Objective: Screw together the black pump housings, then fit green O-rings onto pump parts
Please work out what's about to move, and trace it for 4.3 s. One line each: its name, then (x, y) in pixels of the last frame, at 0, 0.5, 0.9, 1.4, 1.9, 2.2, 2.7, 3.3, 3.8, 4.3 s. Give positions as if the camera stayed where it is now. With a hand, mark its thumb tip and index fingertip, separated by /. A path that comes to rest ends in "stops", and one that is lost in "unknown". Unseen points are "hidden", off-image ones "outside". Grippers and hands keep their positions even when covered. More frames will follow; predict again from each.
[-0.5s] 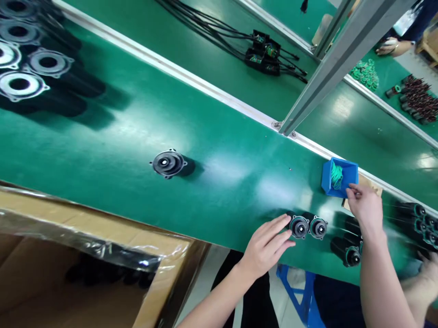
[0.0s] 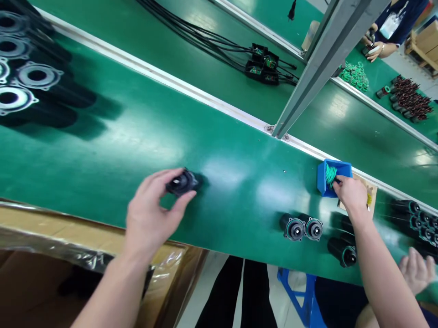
black pump housing: (294, 228) (294, 228) (294, 228) (294, 228) (294, 228) (294, 228) (307, 214) (348, 206) (357, 228) (357, 228)
black pump housing: (181, 182) (255, 226) (253, 227) (253, 225) (255, 225) (255, 226) (301, 249) (352, 248) stops
black pump housing: (313, 228) (313, 228) (313, 228) (313, 228) (313, 228) (313, 228) (330, 229) (371, 238) hidden hidden
left hand: (197, 192)/(184, 170) (257, 243)/(243, 218) (253, 243)/(244, 223) (246, 238)/(244, 226) (246, 237)/(245, 231) (251, 240)/(246, 229) (295, 252)/(303, 222) (328, 259)/(343, 205) (324, 257)/(333, 217) unknown

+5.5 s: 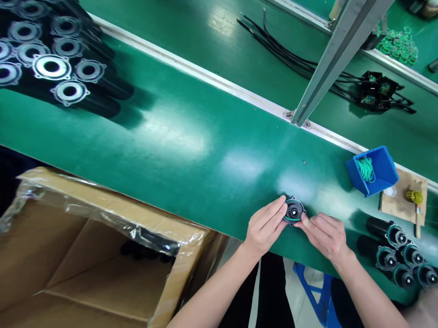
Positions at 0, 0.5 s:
right hand: (302, 222)/(300, 216) (303, 230)/(294, 230)

